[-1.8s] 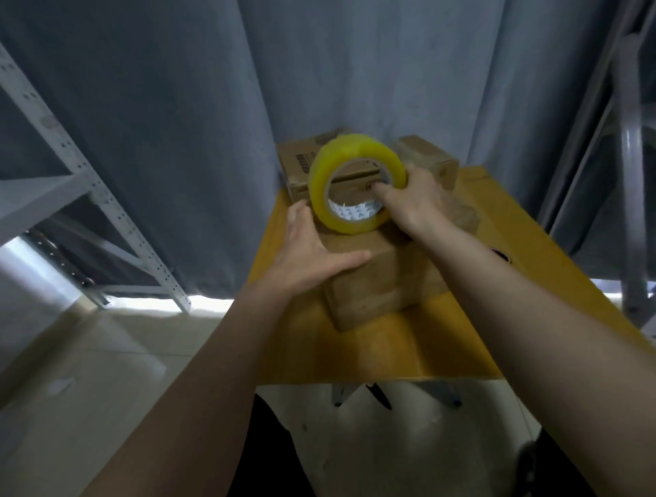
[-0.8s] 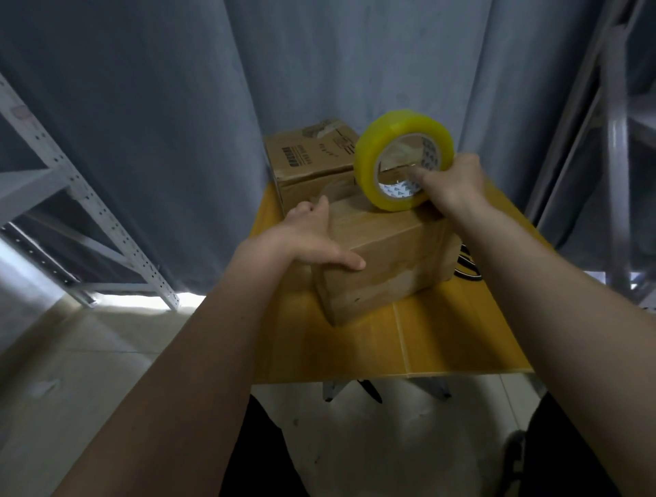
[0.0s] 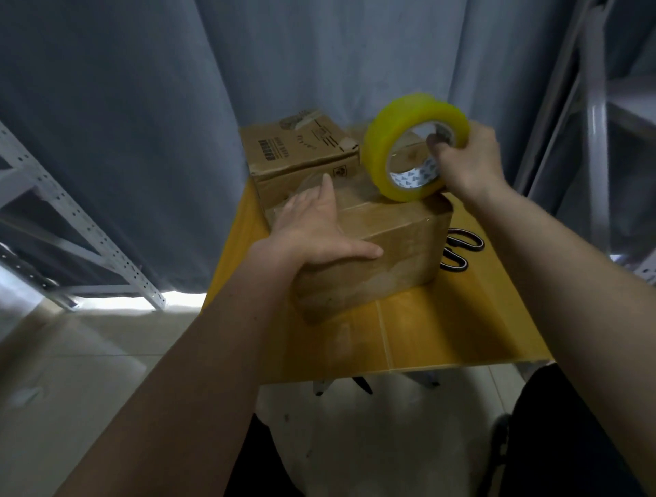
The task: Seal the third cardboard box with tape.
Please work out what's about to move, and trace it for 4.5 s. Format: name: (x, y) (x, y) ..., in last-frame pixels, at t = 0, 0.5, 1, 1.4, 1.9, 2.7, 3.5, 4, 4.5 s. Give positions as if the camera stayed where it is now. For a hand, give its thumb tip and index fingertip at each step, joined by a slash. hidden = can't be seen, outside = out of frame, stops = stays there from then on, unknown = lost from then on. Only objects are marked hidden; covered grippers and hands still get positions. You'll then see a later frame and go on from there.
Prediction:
yellow tape roll: (415, 148) (396, 154) (387, 159) (438, 163) (451, 193) (430, 212) (423, 229) (430, 208) (439, 176)
long plain cardboard box: (364, 246) (336, 258) (333, 262) (336, 259) (342, 258) (348, 265) (351, 279) (354, 297) (354, 297)
black-handled scissors: (454, 245) (454, 245) (454, 245) (454, 245) (454, 245) (454, 245) (454, 245) (454, 245) (472, 245)
left hand: (384, 253)/(328, 174) (367, 264)/(328, 172) (390, 249)/(348, 185) (395, 249)/(356, 169) (394, 248)/(376, 179) (401, 197)/(400, 206) (414, 224)/(406, 207) (431, 215)/(415, 218) (437, 186)/(429, 193)
right hand: (427, 133)/(429, 133) (392, 160)/(404, 158) (386, 161)/(397, 158) (444, 154)/(444, 153) (452, 184)/(452, 182) (427, 220)/(434, 213) (426, 212)/(438, 218) (442, 224)/(445, 211) (475, 271)/(487, 262)

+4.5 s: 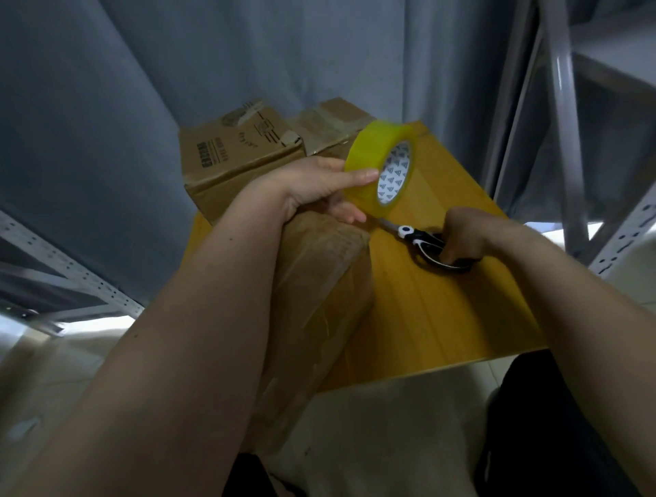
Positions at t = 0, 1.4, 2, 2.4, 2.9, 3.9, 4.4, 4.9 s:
yellow tape roll: (381, 166) (385, 143) (366, 114) (327, 97) (323, 99) (270, 58) (212, 99) (212, 145)
long plain cardboard box: (299, 313) (299, 313) (299, 313) (299, 313) (299, 313) (277, 326) (262, 286) (263, 264)
black-handled scissors: (422, 242) (409, 233) (424, 217) (429, 251) (400, 309) stops
left hand: (379, 179)/(376, 185) (371, 162)/(373, 173) (371, 148)/(366, 150) (347, 124)/(342, 131) (343, 124)/(332, 133) (297, 100)/(286, 116) (243, 134)/(246, 141) (230, 175)/(238, 172)
right hand: (440, 260)/(451, 250) (418, 241)/(409, 265) (412, 243)/(438, 256) (403, 270)/(438, 273) (300, 209)/(296, 198) (278, 277)/(289, 194) (235, 317)/(243, 229) (286, 267)/(300, 187)

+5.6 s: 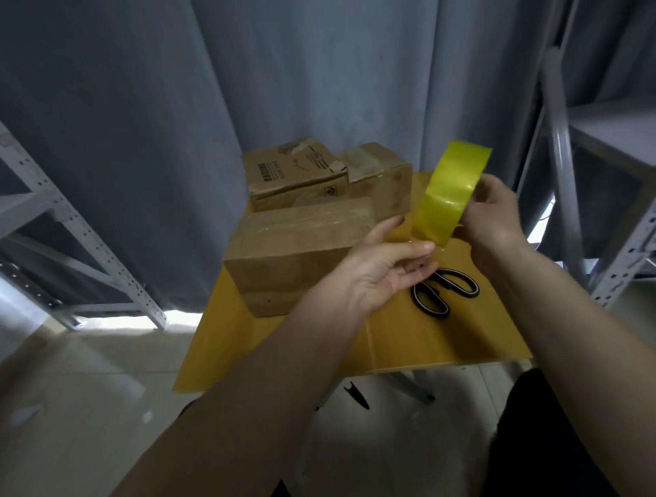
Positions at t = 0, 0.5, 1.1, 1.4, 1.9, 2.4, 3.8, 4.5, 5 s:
yellow tape roll: (452, 193) (513, 216) (491, 219) stops
long plain cardboard box: (299, 254) (299, 254) (299, 254) (299, 254) (299, 254) (310, 256) (321, 241) (315, 271) (324, 252)
left hand: (433, 254)/(414, 220) (487, 268)/(486, 263) (463, 254)/(451, 254) (466, 256)/(420, 251) (441, 216)/(455, 212) (247, 209)/(210, 228) (261, 259)/(255, 246) (266, 300)/(252, 270) (297, 249)/(263, 249)
right hand: (440, 195)/(448, 180) (514, 214)/(522, 203) (507, 213)/(508, 201) (503, 213)/(505, 203) (534, 225)/(545, 207) (364, 204)/(366, 226) (374, 233)/(390, 200) (373, 269)/(380, 244) (385, 230)/(388, 222)

